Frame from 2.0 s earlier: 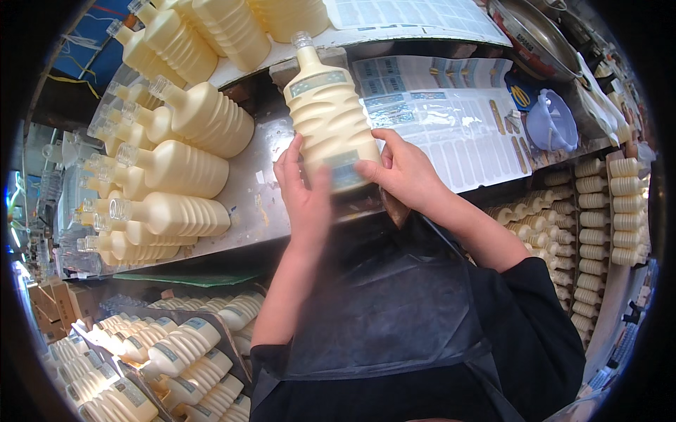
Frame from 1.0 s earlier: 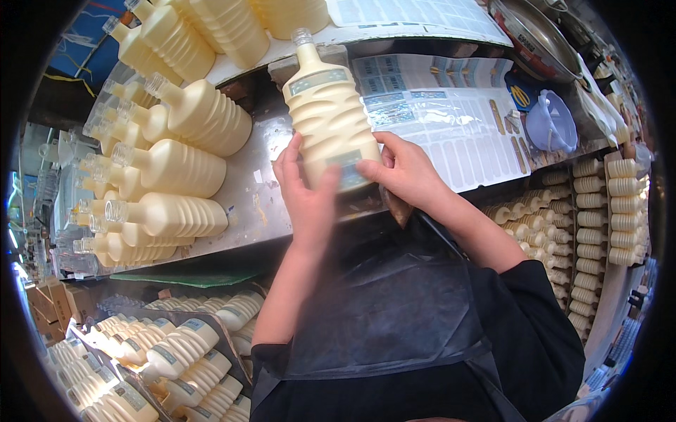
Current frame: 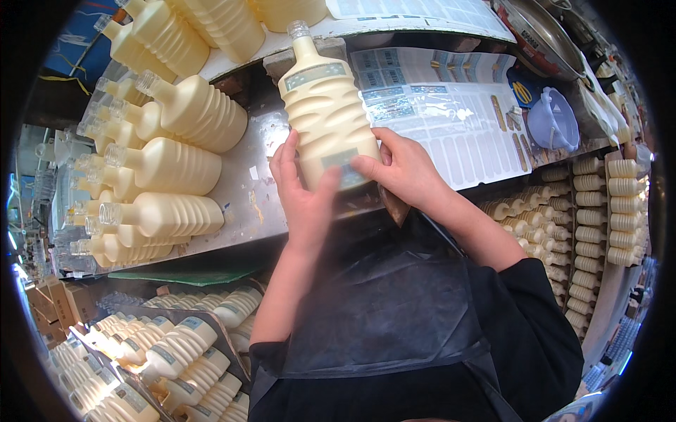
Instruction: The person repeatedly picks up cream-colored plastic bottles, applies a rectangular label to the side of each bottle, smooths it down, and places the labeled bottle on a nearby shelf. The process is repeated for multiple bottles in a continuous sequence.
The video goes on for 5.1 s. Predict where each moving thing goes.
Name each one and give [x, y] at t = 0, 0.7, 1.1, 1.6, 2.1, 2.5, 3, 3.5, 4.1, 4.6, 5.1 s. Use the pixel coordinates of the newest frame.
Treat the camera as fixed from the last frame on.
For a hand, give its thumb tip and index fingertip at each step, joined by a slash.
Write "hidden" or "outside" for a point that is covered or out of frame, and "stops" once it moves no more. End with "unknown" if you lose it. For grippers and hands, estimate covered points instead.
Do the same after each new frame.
cream ribbed bottle with blue labels: [327, 114] [328, 114] [330, 115] [327, 114] [328, 114] [329, 115] [327, 113] [328, 114] [328, 121] [339, 153] hidden
flat brown scraper: [395, 206] [380, 134] [377, 135] [373, 136] [369, 144] [365, 150] [361, 158] [360, 158] [351, 80] [380, 77] [341, 41]
left hand: [337, 169]/[293, 132] [346, 175]/[293, 133] [304, 167]/[301, 141] [330, 155]/[293, 137] [301, 152]/[297, 140] [291, 155]/[297, 142] [331, 161]/[295, 140] [331, 157]/[287, 138] [281, 71]/[297, 73] [326, 96]/[319, 88] unknown
right hand: [353, 161]/[367, 138] [380, 139]/[374, 120] [353, 211]/[341, 206] [379, 147]/[381, 118] [355, 201]/[343, 191] [343, 211]/[335, 200] [366, 161]/[372, 131] [365, 166]/[366, 135] [356, 74]/[356, 55] [383, 68]/[378, 47] [358, 21]/[342, 2]

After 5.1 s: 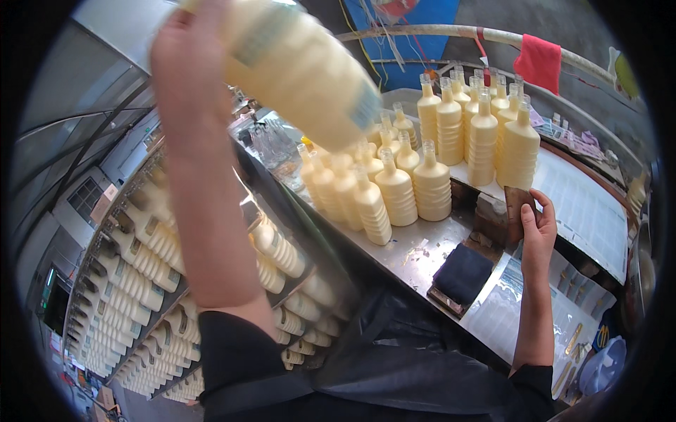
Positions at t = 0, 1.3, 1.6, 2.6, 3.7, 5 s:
cream ribbed bottle with blue labels: [296, 72] [143, 114] hidden hidden hidden hidden
cream ribbed bottle: [519, 154] [519, 154] [519, 154] [522, 152] [483, 249] [476, 243]
flat brown scraper: [517, 211] [515, 223] [495, 222] [522, 308] [492, 292] [523, 339]
left hand: outside [114, 61]/[97, 74] [191, 22]/[174, 7] [531, 118]/[505, 88] [487, 217]/[484, 196] [468, 258]/[461, 220]
right hand: [529, 205]/[531, 190] [517, 215]/[520, 205] [504, 214]/[504, 203] [529, 287]/[522, 295] [487, 251]/[494, 246] [544, 318]/[552, 304]

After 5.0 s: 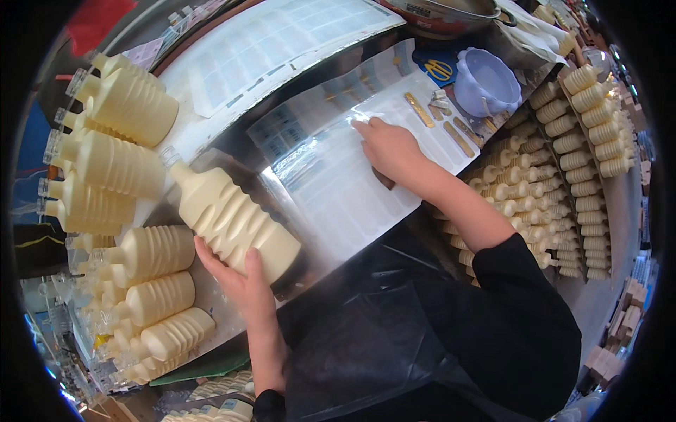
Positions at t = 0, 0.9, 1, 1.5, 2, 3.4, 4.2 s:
flat brown scraper: [383, 177] [434, 237] [432, 235] [419, 246] [399, 262] [268, 216] [275, 214]
gold strip label: [419, 110] [402, 161] [401, 162] [414, 188] [352, 209] [202, 199] [205, 199]
left hand: [250, 250]/[199, 237] [251, 247]/[197, 239] [252, 250]/[196, 246] [388, 236]/[386, 220] [344, 213]/[340, 210] [192, 207]/[187, 200] [197, 203]/[191, 196]
right hand: [370, 142]/[359, 125] [429, 205]/[422, 180] [426, 203]/[418, 180] [421, 208]/[417, 198] [369, 218]/[349, 197] [222, 176]/[236, 175] [219, 179]/[224, 169]

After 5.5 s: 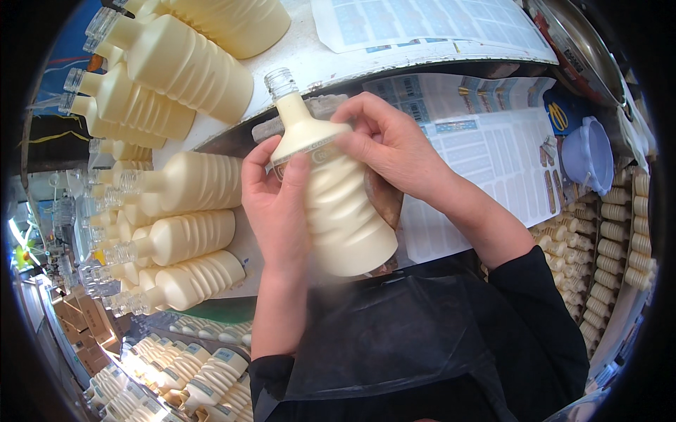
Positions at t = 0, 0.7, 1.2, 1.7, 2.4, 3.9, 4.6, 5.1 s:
flat brown scraper: [387, 200] [349, 145] [389, 196] [390, 197] [393, 197] [364, 108] [400, 194] [401, 189]
gold strip label: [315, 154] [302, 162] [313, 154] [321, 152] [327, 154] [317, 157] [318, 159] [330, 153]
left hand: [297, 156]/[283, 139] [271, 154]/[277, 138] [260, 156]/[297, 140] [272, 155]/[300, 144] [283, 153]/[303, 139] [270, 161]/[306, 146] [268, 169]/[300, 151] [329, 182]/[316, 150]
right hand: [337, 138]/[337, 127] [364, 145]/[363, 108] [340, 132]/[347, 126] [343, 133]/[350, 126] [344, 136]/[353, 128] [372, 112]/[370, 83] [369, 132]/[351, 128] [357, 133]/[350, 127]

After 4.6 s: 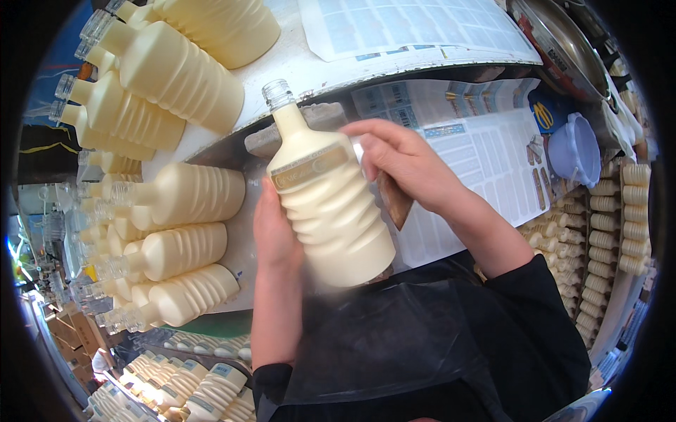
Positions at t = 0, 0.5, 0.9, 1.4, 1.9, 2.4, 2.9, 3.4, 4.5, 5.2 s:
flat brown scraper: [394, 199] [394, 195] [389, 194] [379, 114] [321, 119] [257, 131] [322, 105] [316, 117] [345, 104] [453, 101]
gold strip label: [309, 168] [323, 162] [328, 159] [327, 160] [328, 159] [323, 162] [318, 166] [307, 168] [300, 162] [307, 165]
left hand: [260, 179]/[291, 160] [323, 190]/[307, 159] [300, 159]/[303, 156] [273, 165]/[300, 149] [273, 170]/[293, 152] [273, 169]/[293, 150] [272, 172]/[291, 152] [282, 168]/[302, 154] [326, 213]/[265, 171] [333, 233]/[271, 190]
right hand: [362, 139]/[343, 136] [349, 141]/[342, 135] [340, 151]/[349, 133] [389, 119]/[385, 107] [312, 232]/[288, 222] [283, 132]/[273, 97] [335, 110]/[328, 79] [327, 122]/[321, 91] [360, 115]/[357, 79] [458, 92]/[455, 87]

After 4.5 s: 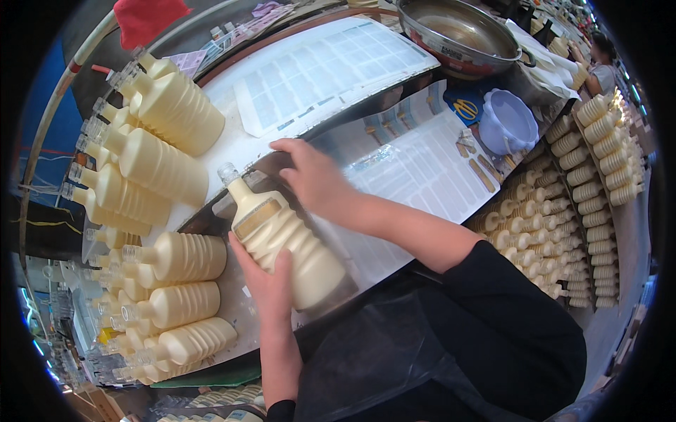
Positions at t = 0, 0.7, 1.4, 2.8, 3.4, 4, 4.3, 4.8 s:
flat brown scraper: [275, 167] [380, 132] [434, 106] [399, 279] [373, 300] [371, 291] [375, 284] [375, 284]
gold strip label: [257, 218] [263, 220] [261, 208] stops
translucent label with dark square emblem: hidden [388, 132] [391, 102] [326, 262] [315, 273] stops
left hand: [284, 252]/[234, 230] [292, 267]/[242, 245] [310, 287]/[261, 264] [288, 289]/[263, 261] [287, 276]/[268, 261] [292, 283]/[268, 267] [287, 284]/[265, 266] [294, 283]/[268, 266]
right hand: [288, 172]/[278, 146] [381, 123]/[377, 120] [399, 69]/[395, 64] [335, 243]/[334, 241] [332, 265]/[336, 266] [330, 256]/[335, 244] [329, 252]/[323, 244] [328, 259]/[324, 241]

